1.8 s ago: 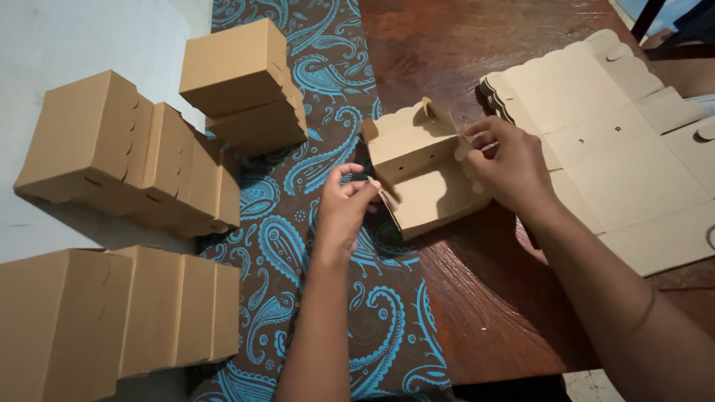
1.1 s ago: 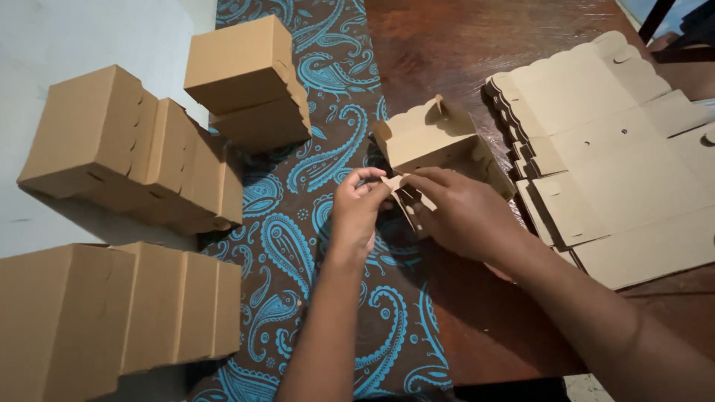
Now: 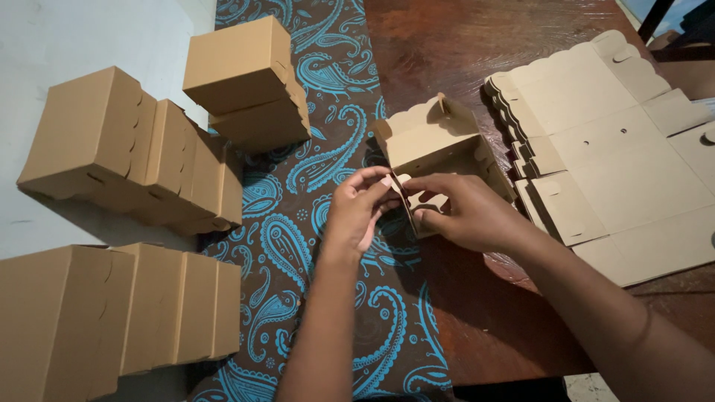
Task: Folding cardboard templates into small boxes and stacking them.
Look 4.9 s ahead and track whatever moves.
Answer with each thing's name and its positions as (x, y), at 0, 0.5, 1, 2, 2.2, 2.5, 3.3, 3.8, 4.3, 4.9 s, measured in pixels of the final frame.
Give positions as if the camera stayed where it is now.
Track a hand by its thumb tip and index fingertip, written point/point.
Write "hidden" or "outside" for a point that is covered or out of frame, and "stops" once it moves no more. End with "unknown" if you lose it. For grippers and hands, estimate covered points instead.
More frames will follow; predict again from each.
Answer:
small cardboard box with scalloped lid: (438, 163) (438, 162) (424, 182) (395, 172) (395, 171) (397, 172) (396, 171) (400, 169) (434, 186) (442, 194)
left hand: (392, 180)/(388, 169) (399, 184)/(386, 176) (388, 202)/(370, 167) (448, 207)/(442, 162) (452, 209)/(444, 163) (457, 210)/(451, 163) (446, 217)/(451, 171) (438, 209)/(451, 178) (365, 160)/(343, 139) (379, 167)/(370, 160)
right hand: (420, 216)/(403, 183) (413, 220)/(399, 199) (461, 133)/(492, 92) (449, 150)/(454, 138) (453, 148)/(462, 120) (454, 149)/(465, 127) (452, 157)/(455, 144) (450, 155)/(457, 138) (489, 119)/(492, 105) (478, 135)/(479, 125)

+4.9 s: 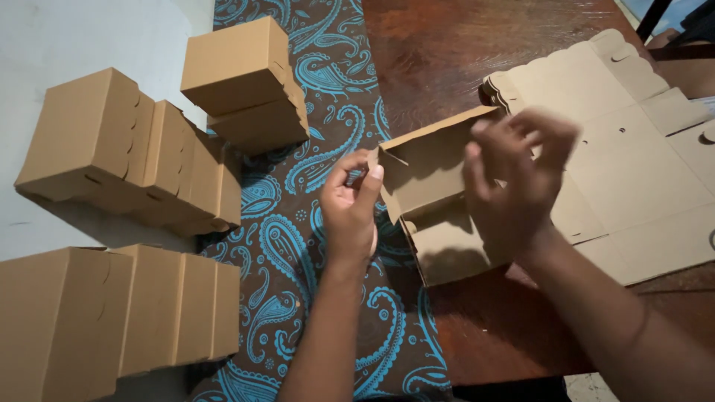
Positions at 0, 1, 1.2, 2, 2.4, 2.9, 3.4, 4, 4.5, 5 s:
small cardboard box with scalloped lid: (440, 195) (458, 196) (459, 196) (457, 196) (435, 199) (437, 202) (440, 203) (422, 199) (417, 198) (415, 176)
left hand: (377, 169)/(368, 162) (393, 174)/(387, 167) (392, 174)/(388, 170) (385, 179)/(382, 181) (382, 175)/(365, 175) (368, 173)/(352, 173) (371, 173)/(356, 173) (355, 177)/(345, 175) (347, 177)/(347, 183) (352, 169)/(345, 158)
right hand: (475, 137)/(477, 127) (413, 198)/(401, 169) (413, 204)/(401, 175) (413, 213)/(397, 180) (427, 190)/(418, 186) (483, 150)/(471, 109) (487, 144)/(471, 108) (454, 150)/(458, 107) (482, 139)/(463, 118) (477, 139)/(469, 109)

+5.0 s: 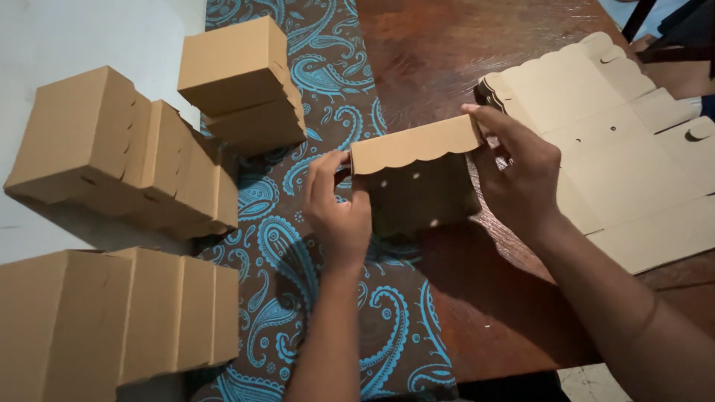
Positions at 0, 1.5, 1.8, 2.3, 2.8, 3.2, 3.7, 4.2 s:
small cardboard box with scalloped lid: (417, 173) (409, 160) (409, 162) (411, 165) (410, 164) (402, 155) (390, 157) (306, 52)
left hand: (353, 168)/(347, 156) (374, 184)/(357, 129) (371, 195)/(373, 153) (374, 209)/(377, 169) (395, 202)/(378, 168) (380, 174)/(367, 147) (357, 162)/(349, 143) (373, 163)/(379, 144)
right hand: (476, 137)/(469, 107) (463, 161)/(442, 121) (459, 181)/(431, 143) (467, 194)/(444, 163) (452, 202)/(451, 167) (443, 183)/(446, 141) (441, 194)/(411, 155) (389, 89)/(364, 41)

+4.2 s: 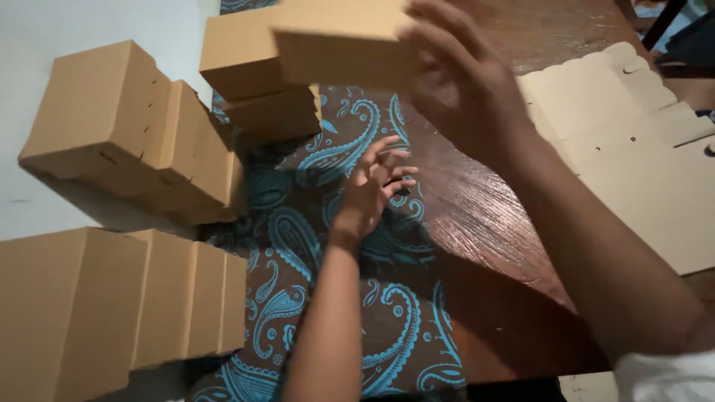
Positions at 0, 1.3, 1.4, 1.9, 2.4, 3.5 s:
small cardboard box with scalloped lid: (344, 39) (226, 31) stops
left hand: (390, 159)/(396, 141) (403, 170)/(412, 154) stops
right hand: (420, 85)/(405, 33) (282, 57)/(270, 7) (282, 56)/(269, 5) (372, 110)/(354, 21) (533, 158)/(534, 119) (557, 174)/(549, 132)

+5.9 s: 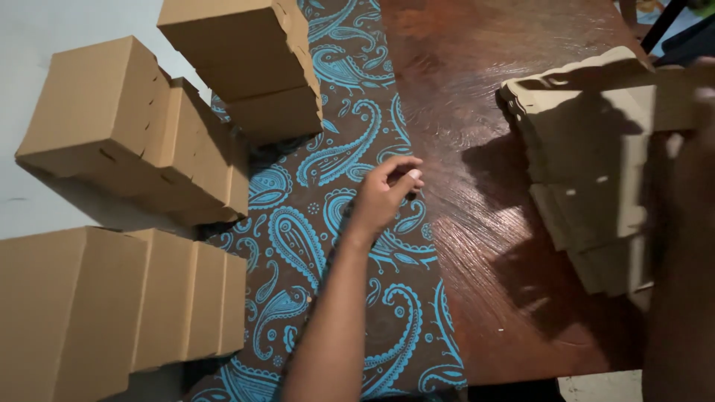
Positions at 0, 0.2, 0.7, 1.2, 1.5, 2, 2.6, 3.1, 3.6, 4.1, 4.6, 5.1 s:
scalloped cardboard box template: (637, 134) (550, 189) (454, 183) (421, 199) (422, 176) (422, 164) (427, 164) (425, 162) (421, 155) stops
left hand: (416, 173)/(422, 164) (408, 165)/(418, 165) (386, 168)/(388, 151) (359, 163)/(338, 134) (358, 168)/(335, 133) (359, 203)/(347, 176) (374, 215)/(396, 208) (361, 218)/(388, 210) (364, 197)/(384, 189) (338, 179)/(344, 211) (408, 238)/(402, 207) (400, 236)/(420, 220)
right hand: (688, 93)/(684, 61) (552, 133)/(541, 107) (516, 150)/(521, 126) (511, 187)/(494, 150) (500, 175)/(498, 142) (485, 177)/(478, 126) (492, 205)/(480, 160) (485, 250)/(456, 210) (473, 213)/(456, 198) (471, 221)/(456, 203) (470, 230)/(452, 206) (463, 223)/(442, 209)

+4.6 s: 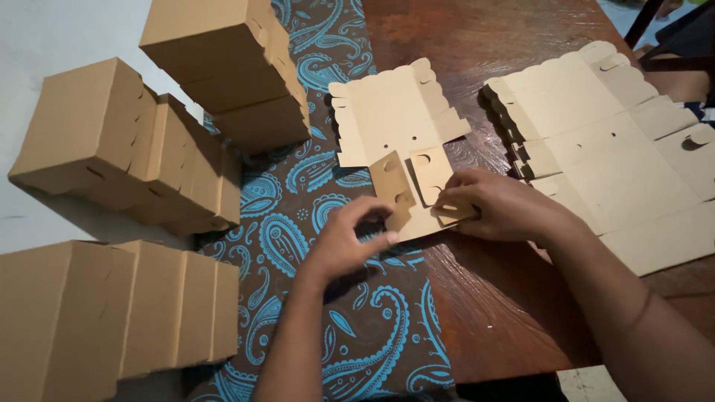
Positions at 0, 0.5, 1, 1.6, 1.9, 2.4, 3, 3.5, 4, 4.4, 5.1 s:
scalloped cardboard box template: (404, 159) (404, 159) (408, 169) (407, 186) (406, 187) (406, 186) (404, 182) (402, 177) (403, 172) (405, 175) (403, 181)
left hand: (396, 241)/(391, 211) (393, 239)/(411, 223) (400, 236)/(409, 215) (406, 246)/(395, 229) (407, 249)/(372, 205) (409, 248)/(400, 194) (409, 265)/(408, 235) (392, 258)/(412, 216) (385, 237)/(410, 209) (377, 249)/(415, 211) (400, 215)/(403, 208)
right hand: (461, 231)/(442, 208) (454, 224)/(432, 211) (451, 228)/(429, 220) (446, 231)/(433, 226) (445, 237)/(440, 216) (450, 218)/(443, 148) (460, 263)/(423, 215) (452, 235)/(428, 212) (455, 221)/(440, 204) (466, 224)/(429, 208) (434, 208)/(432, 195)

